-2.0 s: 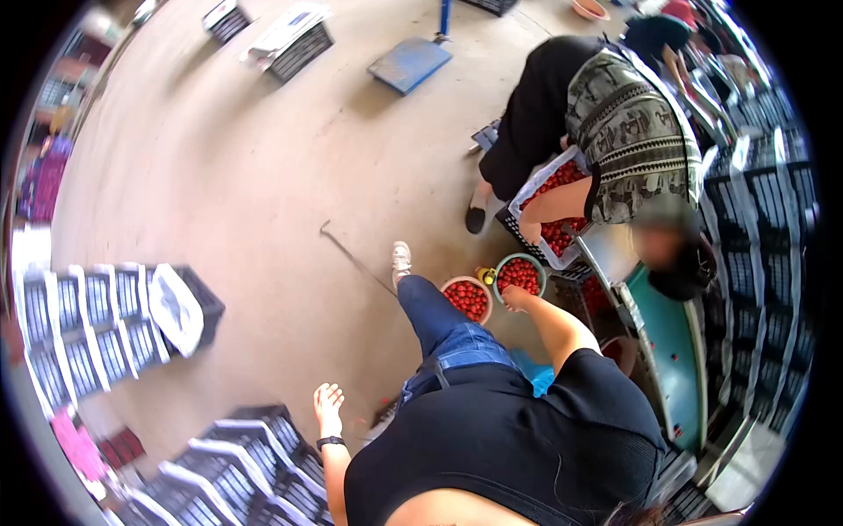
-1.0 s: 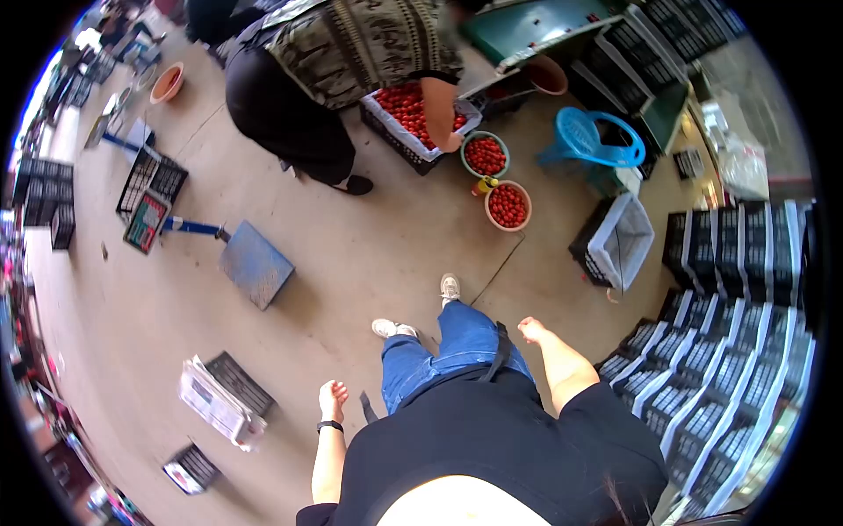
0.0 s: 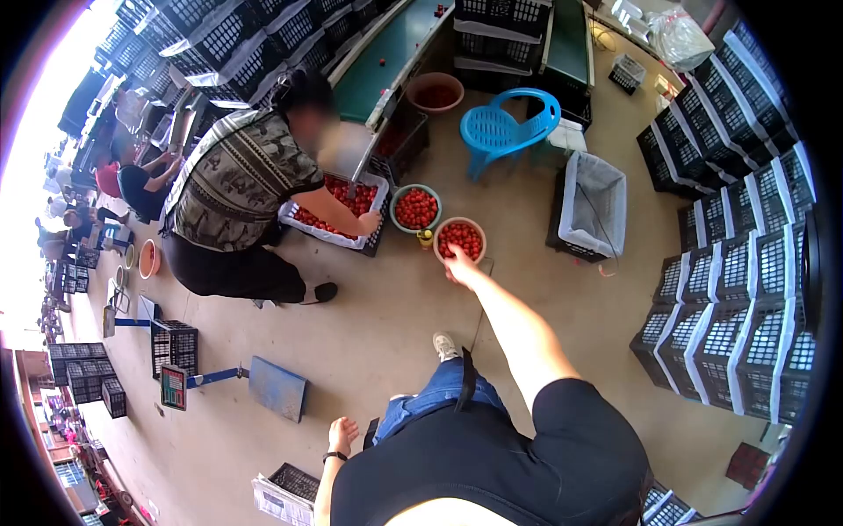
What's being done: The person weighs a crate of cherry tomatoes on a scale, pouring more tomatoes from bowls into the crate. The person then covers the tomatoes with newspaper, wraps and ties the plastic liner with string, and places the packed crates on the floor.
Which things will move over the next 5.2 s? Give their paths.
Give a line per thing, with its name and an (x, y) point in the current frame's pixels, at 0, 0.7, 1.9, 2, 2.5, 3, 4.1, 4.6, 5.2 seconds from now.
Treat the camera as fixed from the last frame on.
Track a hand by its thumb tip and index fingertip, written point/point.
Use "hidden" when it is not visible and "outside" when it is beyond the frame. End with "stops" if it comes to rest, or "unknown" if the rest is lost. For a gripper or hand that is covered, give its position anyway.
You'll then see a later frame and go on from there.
black crate of cherry tomatoes with white liner: (335, 210) (335, 210) (335, 210) (335, 210) (335, 210) (335, 210) (346, 331) (341, 344) (273, 399)
left hand: (341, 418)/(345, 418) (361, 471)/(367, 468) (292, 445)/(296, 440) (291, 437)/(295, 432) (301, 395)/(303, 394) (297, 378)/(299, 378) (316, 380)/(316, 382) (298, 403)/(299, 406) (240, 445)/(240, 447)
right hand: (445, 260)/(447, 245) (376, 284)/(375, 268) (353, 310)/(359, 308) (355, 306)/(360, 304) (347, 304)/(350, 302) (356, 303)/(366, 296) (313, 289)/(310, 280) (292, 315)/(290, 305) (249, 371)/(249, 366)

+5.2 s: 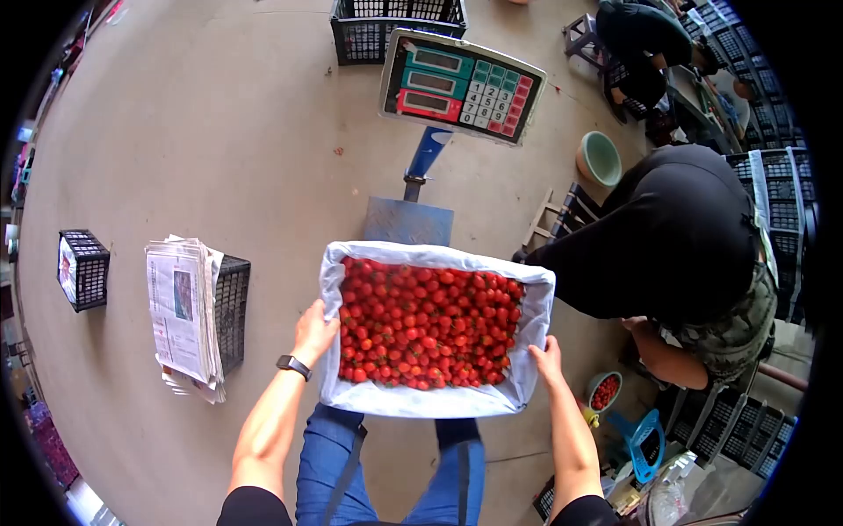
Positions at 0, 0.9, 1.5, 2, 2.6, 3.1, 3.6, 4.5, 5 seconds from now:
black crate of cherry tomatoes with white liner: (432, 329) (400, 259) (398, 248) stops
small pink bowl: (575, 434) (575, 434) (575, 434) (575, 434) (575, 434) (566, 424) (573, 458) (575, 478) (503, 378)
left hand: (335, 319)/(323, 310) (307, 233)/(300, 224) (339, 426)/(323, 422) (428, 417)/(413, 399) (575, 444)/(574, 435) (574, 458)/(574, 454) (575, 463)/(572, 459) (544, 518)/(544, 513) (451, 433)/(451, 416)
right hand: (532, 347)/(539, 344) (491, 278)/(499, 276) (503, 431)/(512, 426) (483, 508)/(487, 507) (556, 480)/(542, 481) (553, 430)/(549, 427) (556, 476)/(557, 478) (610, 491)/(611, 474) (568, 394)/(565, 370)

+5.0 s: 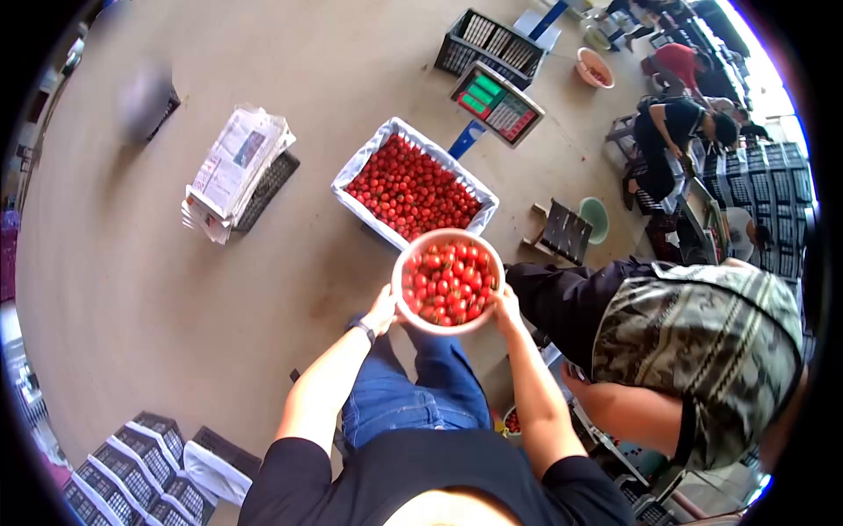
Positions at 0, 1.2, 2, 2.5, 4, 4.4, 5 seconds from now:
small pink bowl: (448, 281) (439, 209) (482, 251) (469, 345) (534, 467) (540, 434) (547, 434)
left hand: (400, 289)/(404, 284) (405, 229)/(408, 224) (441, 266)/(447, 267) (443, 326)/(440, 323) (528, 433)/(525, 431) (514, 404)/(510, 399) (527, 399)/(525, 399)
right hand: (490, 298)/(492, 283) (475, 188)/(476, 195) (508, 224)/(508, 232) (482, 384)/(476, 381) (513, 474)/(510, 474) (527, 443)/(524, 442) (525, 436)/(523, 431)

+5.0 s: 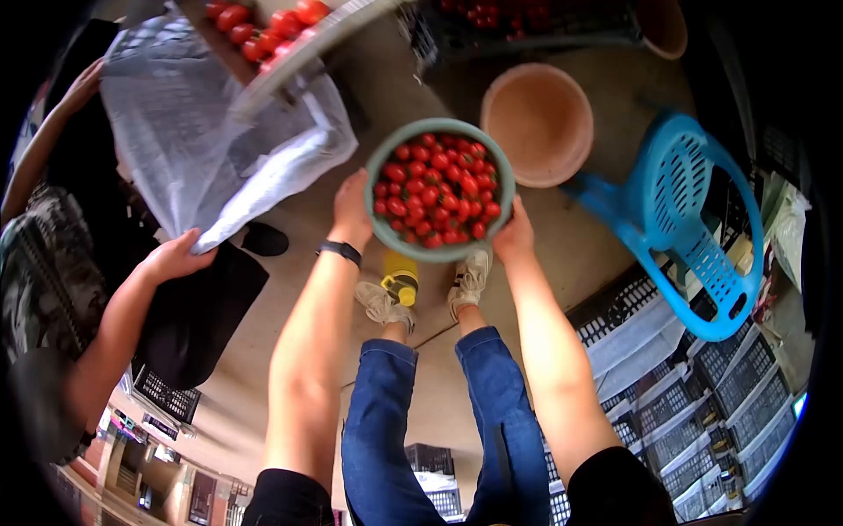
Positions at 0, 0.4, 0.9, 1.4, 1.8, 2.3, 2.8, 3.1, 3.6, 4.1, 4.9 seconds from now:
pale green bowl: (439, 189) (538, 408) outside outside (118, 467) (96, 394) (94, 377) (88, 377) stops
left hand: (361, 171)/(367, 168) (384, 409)/(399, 384) outside outside (130, 473)/(126, 464) (113, 400)/(113, 392) (117, 384)/(117, 377) (110, 384)/(109, 376) (108, 386)/(108, 377) (106, 390)/(106, 383) (106, 394)/(108, 384)
right hand: (518, 195)/(504, 188) (637, 432)/(647, 393) outside outside/(153, 516) (88, 452)/(91, 443) (68, 379)/(73, 371) (67, 365)/(70, 358) (62, 361)/(65, 355) (58, 364)/(61, 358) stops

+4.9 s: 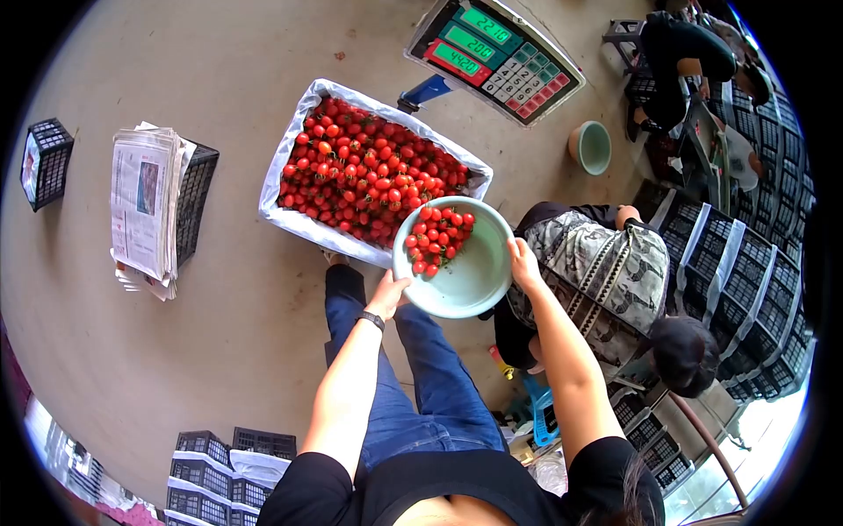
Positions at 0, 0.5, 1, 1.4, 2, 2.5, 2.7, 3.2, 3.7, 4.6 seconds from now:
pale green bowl: (454, 256) (425, 289) (416, 287) (406, 254) (449, 243) (475, 289) (462, 312) (482, 354) (460, 410) (537, 400)
small handful of cherry tomatoes: hidden hidden (425, 159) (512, 216) (520, 292) (531, 348) (529, 369) hidden hidden (540, 450)
left hand: (410, 277)/(407, 266) (382, 303)/(380, 287) (373, 304)/(371, 290) (360, 283)/(361, 270) (413, 277)/(417, 279) (434, 319)/(435, 309) (420, 335)/(424, 329) (468, 366)/(463, 353) (478, 424)/(473, 415) (540, 413)/(535, 410)
right hand: (510, 240)/(510, 243) (422, 172)/(421, 170) (417, 169)/(419, 165) (513, 215)/(513, 205) (520, 294)/(519, 284) (535, 338)/(532, 337) (538, 355)/(533, 352) (515, 410)/(505, 403) (389, 474)/(381, 476) (544, 450)/(544, 447)

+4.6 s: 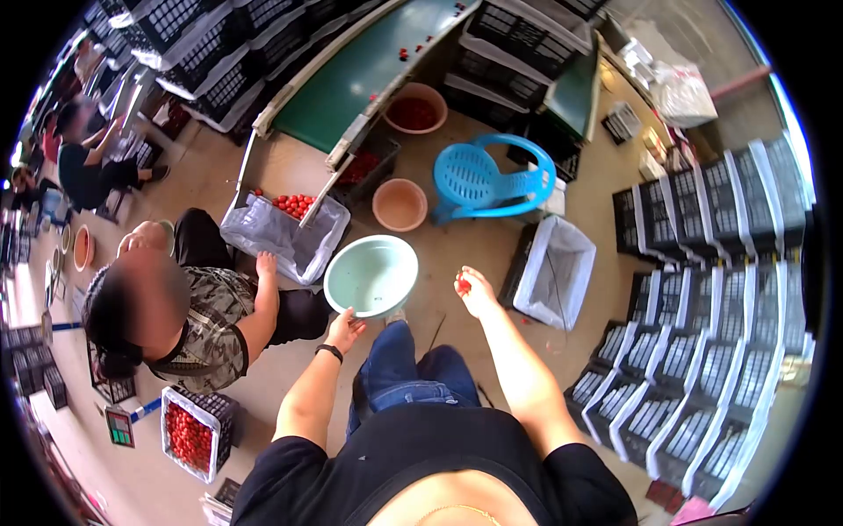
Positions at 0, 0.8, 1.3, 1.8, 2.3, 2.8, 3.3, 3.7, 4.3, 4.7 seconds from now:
pale green bowl: (371, 276) (379, 241) (366, 242) stops
large pink basin: (414, 109) (414, 109) (414, 109) (414, 109) (419, 110) (423, 115) (467, 145) (409, 245) (317, 475) (243, 492)
left hand: (350, 309)/(354, 311) (391, 258)/(396, 258) (389, 239)/(400, 245) (360, 123)/(357, 107) (360, 124)/(357, 113) (361, 121)/(360, 109) (408, 164)/(406, 164) (374, 325)/(378, 320) (324, 519)/(322, 510) outside/(252, 518)
right hand: (466, 272)/(464, 268) (418, 152)/(418, 153) (428, 158)/(428, 158) (412, 135)/(415, 139) (417, 120)/(416, 123) (448, 127)/(446, 128) (527, 164)/(521, 163) (473, 204)/(472, 208) (310, 436)/(303, 427) (219, 454)/(224, 454)

